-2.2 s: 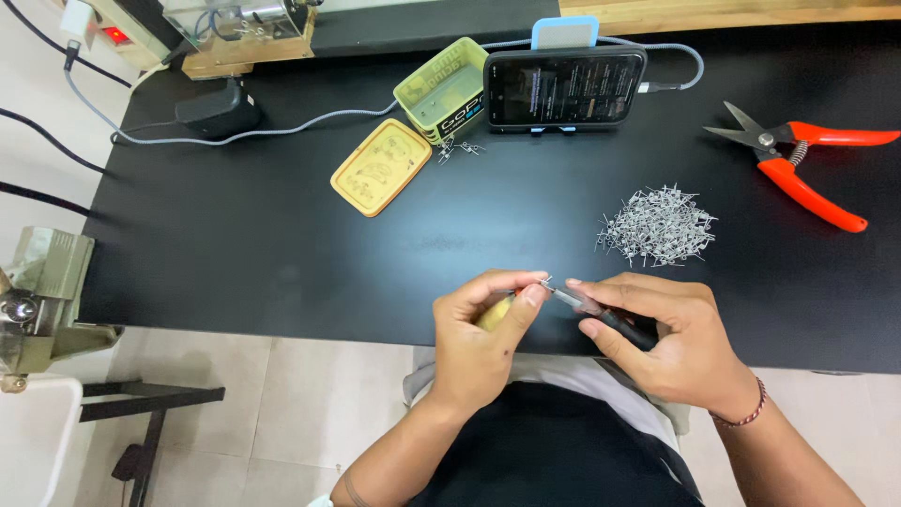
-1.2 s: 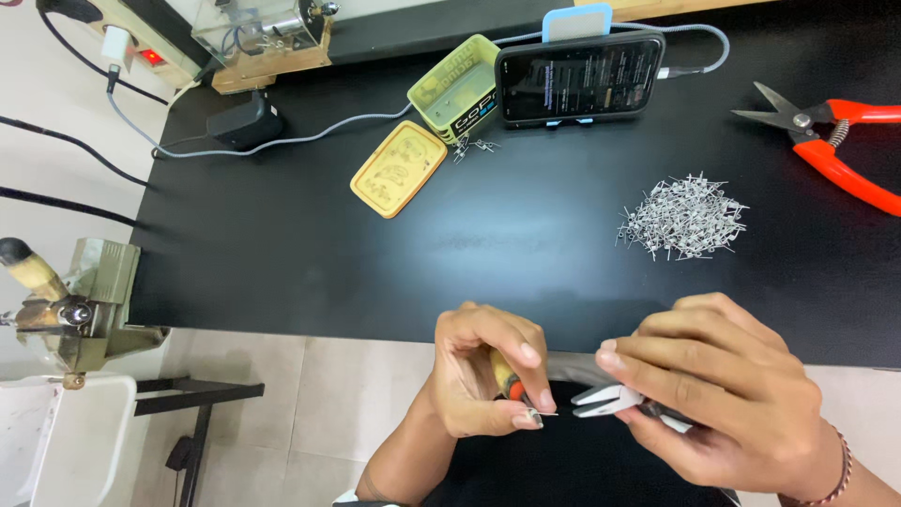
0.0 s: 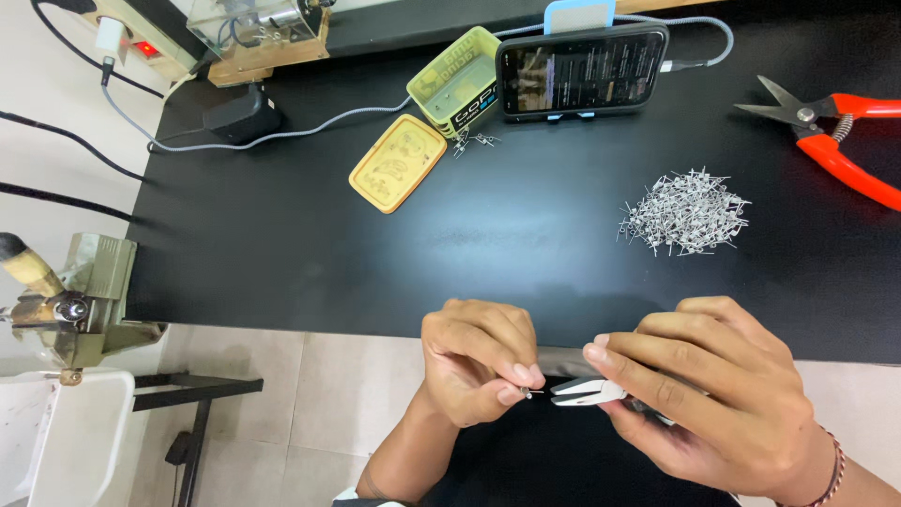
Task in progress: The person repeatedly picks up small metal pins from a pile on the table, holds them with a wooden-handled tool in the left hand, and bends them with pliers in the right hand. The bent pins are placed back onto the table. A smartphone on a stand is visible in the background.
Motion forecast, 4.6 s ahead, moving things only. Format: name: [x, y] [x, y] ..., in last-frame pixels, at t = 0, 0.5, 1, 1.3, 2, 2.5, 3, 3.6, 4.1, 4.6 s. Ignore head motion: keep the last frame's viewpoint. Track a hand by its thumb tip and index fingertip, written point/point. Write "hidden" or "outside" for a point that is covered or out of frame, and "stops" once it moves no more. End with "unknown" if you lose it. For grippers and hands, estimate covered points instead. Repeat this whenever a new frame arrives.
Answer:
black-handled flat-nose pliers: [622, 396] [627, 394] [656, 359] [718, 288] [710, 279] [685, 297] [720, 323] [661, 336] [591, 324] [590, 326]
wooden-handled needle tool: hidden hidden hidden [461, 254] [468, 284] [467, 284] [547, 358] [521, 329] [473, 323] [478, 316]
small metal pin: hidden hidden hidden hidden hidden [655, 291] [625, 326] [582, 306] [524, 288] [528, 286]
left hand: [527, 387]/[527, 382] [534, 388]/[534, 383] [510, 263]/[517, 271] [480, 238]/[469, 198] [494, 270]/[496, 259] [494, 276]/[492, 250] [604, 360]/[610, 323] [574, 320]/[575, 300] [510, 301]/[521, 289] [519, 295]/[526, 312]
right hand: [596, 386]/[593, 354] [605, 380]/[602, 353] [634, 347]/[635, 320] [701, 290]/[706, 280] [698, 276]/[688, 266] [674, 300]/[675, 299] [623, 340]/[648, 334] [592, 333]/[598, 307] [564, 332]/[556, 290] [570, 336]/[560, 290]

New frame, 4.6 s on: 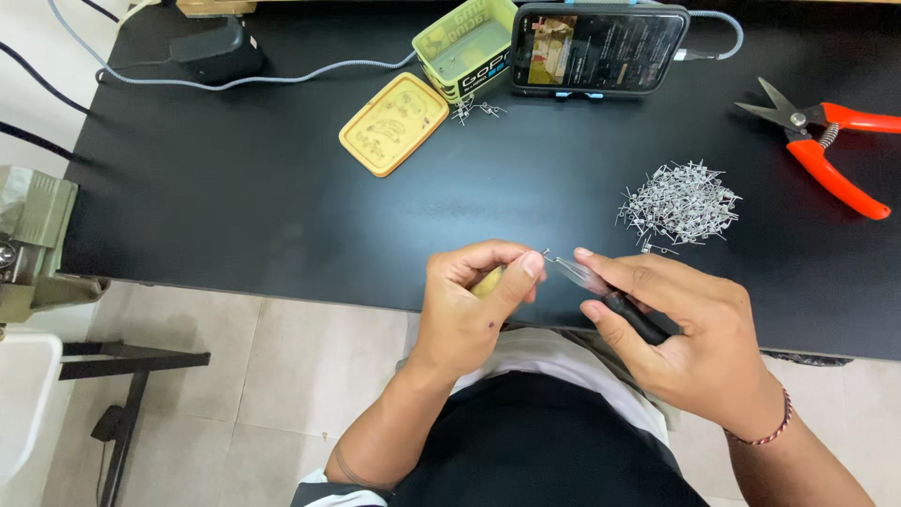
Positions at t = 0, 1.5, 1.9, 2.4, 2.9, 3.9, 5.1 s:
black-handled flat-nose pliers: [610, 296] [602, 283] [605, 282] [611, 285] [609, 287] [612, 293] [682, 269]
wooden-handled needle tool: [490, 282] [497, 277] [508, 258] [502, 270] [505, 286] [506, 286] [468, 220]
small metal pin: [546, 253] [543, 238] [545, 231] [551, 243] [552, 250] [559, 259] [493, 119]
left hand: [536, 261]/[540, 280] [535, 250]/[541, 229] [532, 241]/[529, 225] [545, 263]/[545, 240] [536, 263]/[550, 251] [548, 264]/[556, 261] [495, 204]/[464, 135]
right hand: [587, 306]/[582, 259] [579, 290]/[575, 250] [585, 295]/[578, 251] [591, 296]/[587, 257] [593, 298]/[587, 262] [594, 307]/[589, 270] [669, 273]/[675, 277]

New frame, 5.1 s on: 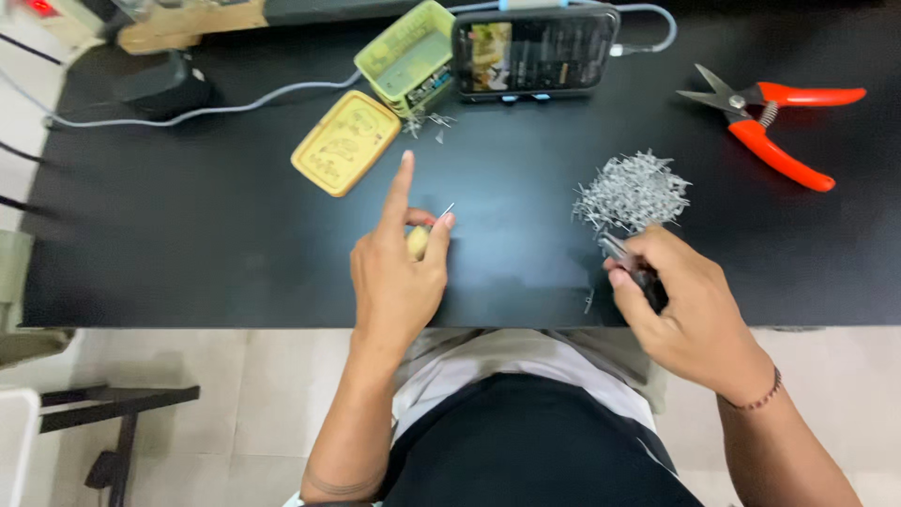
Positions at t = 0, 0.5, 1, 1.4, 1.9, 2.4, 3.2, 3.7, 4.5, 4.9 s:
black-handled flat-nose pliers: [631, 266] [629, 285] [621, 273] [582, 277] [563, 294] [559, 298] [564, 295] [561, 295] [566, 289] [572, 296]
wooden-handled needle tool: [420, 238] [468, 293] [495, 309] [461, 296] [454, 293] [455, 294] [446, 293] [458, 294] [468, 272] [466, 302]
small metal pin: hidden [579, 279] [552, 265] [517, 260] [501, 260] [507, 266] [497, 261] [501, 255] [503, 243] [512, 260]
left hand: [445, 220]/[405, 155] [507, 284]/[514, 244] [540, 294]/[546, 261] [501, 271]/[519, 255] [491, 269]/[497, 259] [494, 270]/[505, 287] [482, 267]/[498, 255] [497, 280]/[500, 257] [491, 252]/[489, 240] [490, 276]/[509, 261]
right hand: [619, 271]/[626, 275] [591, 279]/[588, 282] [560, 272]/[561, 263] [563, 302]/[562, 272] [537, 299]/[531, 260] [538, 307]/[529, 266] [543, 301]/[537, 262] [536, 300]/[532, 261] [549, 302]/[539, 263] [554, 308]/[546, 271]

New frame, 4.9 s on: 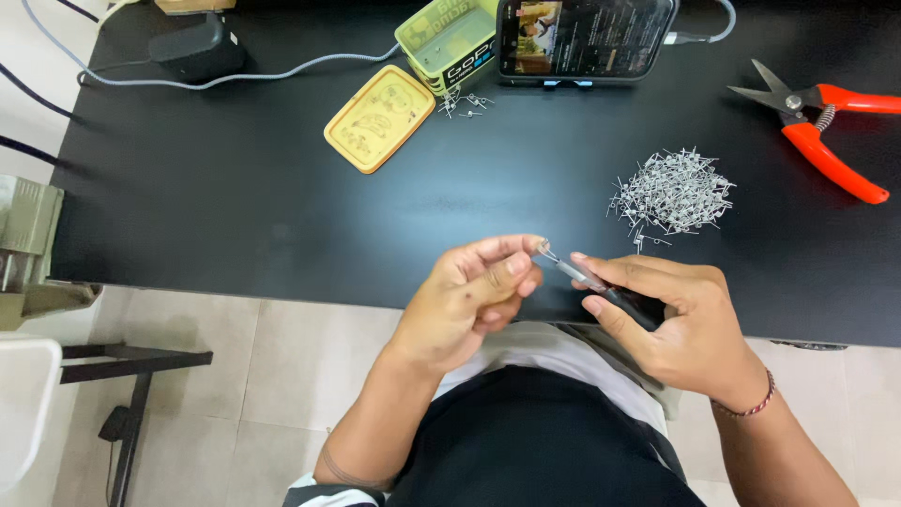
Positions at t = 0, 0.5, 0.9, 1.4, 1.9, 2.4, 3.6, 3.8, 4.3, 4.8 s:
black-handled flat-nose pliers: [607, 290] [609, 290] [614, 285] [622, 294] [620, 297] [618, 292] [681, 245] [663, 243] [685, 257] [643, 299]
wooden-handled needle tool: [496, 289] [499, 274] [506, 286] [514, 301] [516, 313] [504, 282] [481, 233] [481, 239] [534, 302] [519, 294]
small metal pin: [546, 249] [549, 246] [561, 243] [564, 260] [560, 262] [560, 252] hidden hidden hidden hidden
small metal pin: hidden hidden hidden hidden hidden hidden hidden [638, 241] [607, 254] [577, 270]
left hand: [524, 263]/[543, 250] [536, 262]/[543, 243] [550, 254]/[551, 244] [546, 273]/[559, 260] [544, 272]/[562, 271] [549, 255]/[557, 253] [507, 222]/[481, 163] [511, 229]/[498, 187] [593, 293]/[601, 263] [578, 276]/[582, 255]
right hand: [586, 301]/[581, 263] [590, 300]/[580, 264] [599, 296]/[586, 258] [603, 303]/[588, 266] [599, 306]/[585, 269] [599, 304]/[588, 266] [670, 249]/[669, 247] [655, 252]/[658, 250] [616, 261]/[623, 255] [585, 279]/[586, 275]

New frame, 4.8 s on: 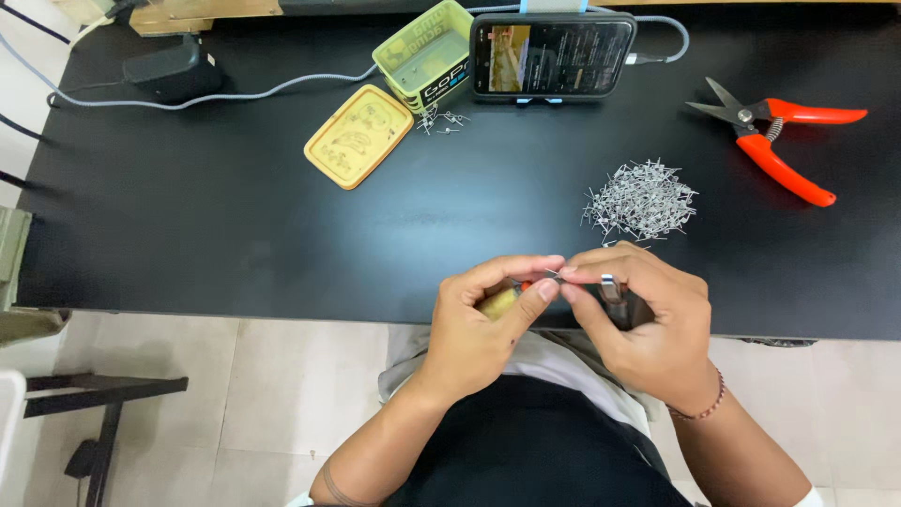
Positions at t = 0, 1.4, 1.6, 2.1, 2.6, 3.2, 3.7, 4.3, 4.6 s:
black-handled flat-nose pliers: [618, 300] [583, 296] [575, 294] [573, 288] [567, 286] [570, 288] [580, 288] stops
wooden-handled needle tool: [501, 300] [469, 285] [459, 286] [471, 285] [484, 270] [481, 265] [479, 278] [478, 293] [477, 300]
small metal pin: [555, 275] [519, 260] [510, 246] [513, 246] [515, 243] [513, 244] [524, 247] [528, 244] [529, 256]
left hand: [556, 280]/[559, 260] [508, 258]/[500, 243] [497, 254]/[517, 243] [513, 274]/[515, 245] [504, 256]/[510, 230] [497, 251]/[504, 236] [509, 256]/[515, 246] [517, 259]/[519, 247] [512, 271]/[524, 259]
right hand: [563, 283]/[563, 279] [561, 305]/[553, 261] [552, 301]/[547, 261] [545, 296]/[542, 257] [550, 297]/[544, 257] [551, 301]/[544, 259] [560, 300]/[551, 262] [562, 296]/[553, 258] [563, 300]/[556, 267]

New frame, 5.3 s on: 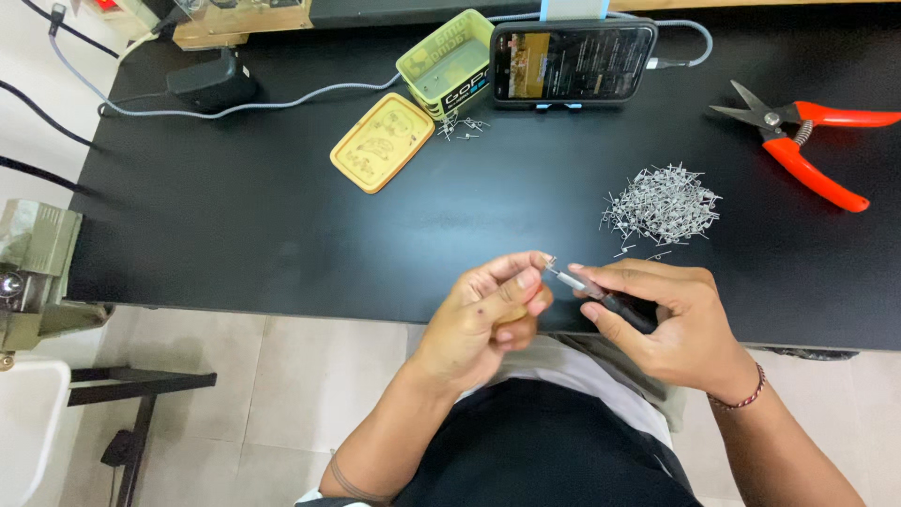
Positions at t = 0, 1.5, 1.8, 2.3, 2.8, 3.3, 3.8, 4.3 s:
black-handled flat-nose pliers: [604, 297] [647, 255] [672, 277] [610, 286] [597, 300] [595, 307] [602, 302] [595, 295]
wooden-handled needle tool: [507, 317] [494, 277] [539, 315] [498, 293] [491, 296] [490, 294] [483, 290] [491, 288]
small metal pin: [624, 251] [620, 256] [604, 270] [549, 266] [543, 266] [541, 269] [537, 266] [534, 253]
left hand: [536, 277]/[548, 267] [530, 271]/[518, 223] [587, 306]/[594, 273] [540, 272]/[549, 259] [531, 275]/[542, 264] [531, 271]/[524, 295] [522, 264]/[536, 258] [532, 277]/[537, 254]
right hand: [584, 307]/[577, 275] [637, 257]/[642, 259] [612, 271]/[618, 269] [594, 307]/[596, 278] [574, 310]/[569, 269] [575, 320]/[566, 276] [581, 313]/[576, 271] [568, 301]/[566, 266]

